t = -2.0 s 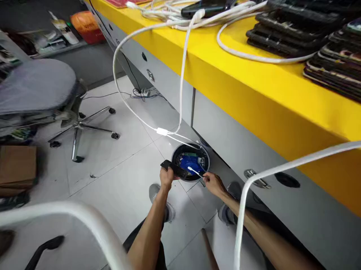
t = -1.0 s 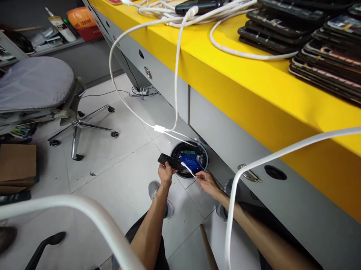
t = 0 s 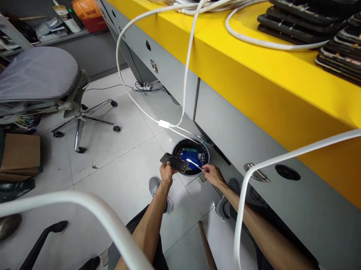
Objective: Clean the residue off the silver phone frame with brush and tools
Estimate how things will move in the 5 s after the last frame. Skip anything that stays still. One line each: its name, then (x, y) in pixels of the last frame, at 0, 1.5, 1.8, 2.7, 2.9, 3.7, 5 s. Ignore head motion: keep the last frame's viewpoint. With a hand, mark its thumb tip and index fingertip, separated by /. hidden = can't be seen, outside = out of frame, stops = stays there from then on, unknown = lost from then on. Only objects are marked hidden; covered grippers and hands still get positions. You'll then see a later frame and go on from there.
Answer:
white toothbrush: (198, 167) (198, 166) (192, 173) (191, 176) (192, 175) (190, 177) (197, 169)
left hand: (170, 158)/(170, 159) (172, 156)/(171, 156) (168, 154)/(170, 154) (167, 153)/(171, 152) (166, 153)/(170, 153) (166, 151)/(170, 151) (168, 150)/(173, 150)
right hand: (201, 170)/(201, 168) (200, 170)/(201, 168) (194, 177)/(194, 176) (192, 181)/(193, 178) (193, 181)/(193, 178) (195, 178)/(195, 176) (199, 175)/(199, 172)

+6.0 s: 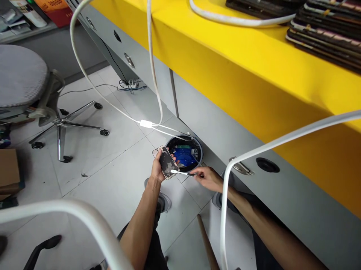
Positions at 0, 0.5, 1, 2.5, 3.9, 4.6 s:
white toothbrush: (187, 174) (192, 166) (186, 175) (186, 169) (190, 172) (186, 172)
left hand: (162, 150)/(169, 150) (166, 151)/(171, 152) (162, 149)/(168, 149) (156, 151)/(160, 149) stops

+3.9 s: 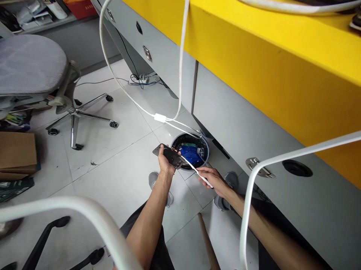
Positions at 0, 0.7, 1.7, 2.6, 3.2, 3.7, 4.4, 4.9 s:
white toothbrush: (196, 170) (192, 169) (195, 166) (193, 170) (194, 170) (202, 159) (198, 162) (201, 162)
right hand: (197, 170)/(196, 171) (198, 170)/(197, 168) (201, 168)/(201, 165) (202, 168)/(202, 165) (203, 168)/(203, 165) (205, 167)/(205, 163) (202, 167)/(202, 163) (202, 168)/(202, 164)

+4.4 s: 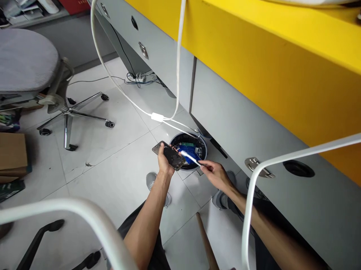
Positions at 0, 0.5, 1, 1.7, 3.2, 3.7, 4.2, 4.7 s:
silver phone frame: (169, 155) (169, 158) (166, 156) (147, 174) hidden hidden hidden hidden
white toothbrush: (196, 162) (199, 163) (194, 167) (211, 189) hidden hidden hidden hidden
left hand: (163, 144)/(170, 144) (163, 145)/(170, 144) (162, 145)/(169, 144) (132, 162)/(143, 157) unknown
right hand: (200, 167)/(200, 163) (201, 168)/(200, 164) (202, 170)/(202, 167) (215, 196)/(215, 192) unknown

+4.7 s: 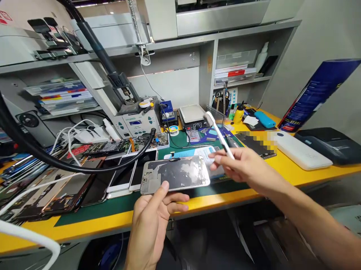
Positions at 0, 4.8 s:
silver phone frame: (175, 174) (167, 161)
white toothbrush: (221, 139) (187, 142)
right hand: (211, 155)/(215, 164) (191, 155)/(197, 158)

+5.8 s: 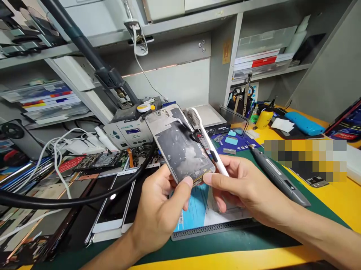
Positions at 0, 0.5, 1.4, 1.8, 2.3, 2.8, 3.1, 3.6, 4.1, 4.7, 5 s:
silver phone frame: (179, 146) (181, 149) (185, 156) (185, 161) (184, 162) (177, 151) (176, 150) (172, 147) (170, 150) (173, 148) (174, 141)
white toothbrush: (210, 147) (209, 150) (212, 151) (214, 151) (213, 153) (211, 152) (211, 152) (211, 155) (212, 153) (213, 151) (214, 146)
left hand: (193, 174)/(191, 182) (190, 180)/(191, 179) (188, 176)/(185, 186) (185, 173)/(178, 191) (184, 174)/(178, 190) (183, 178)/(183, 184) (183, 180)/(182, 186) (183, 186)/(188, 192) (182, 185)/(185, 194) (166, 174)/(174, 192) (181, 172)/(177, 185)
right hand: (199, 179)/(207, 183) (194, 189)/(203, 189) (195, 181)/(208, 205) (198, 181)/(209, 207) (201, 179)/(210, 208) (198, 183)/(207, 209) (197, 187)/(206, 210) (197, 186)/(205, 206) (197, 184)/(205, 204) (198, 177)/(201, 198) (199, 175)/(202, 191)

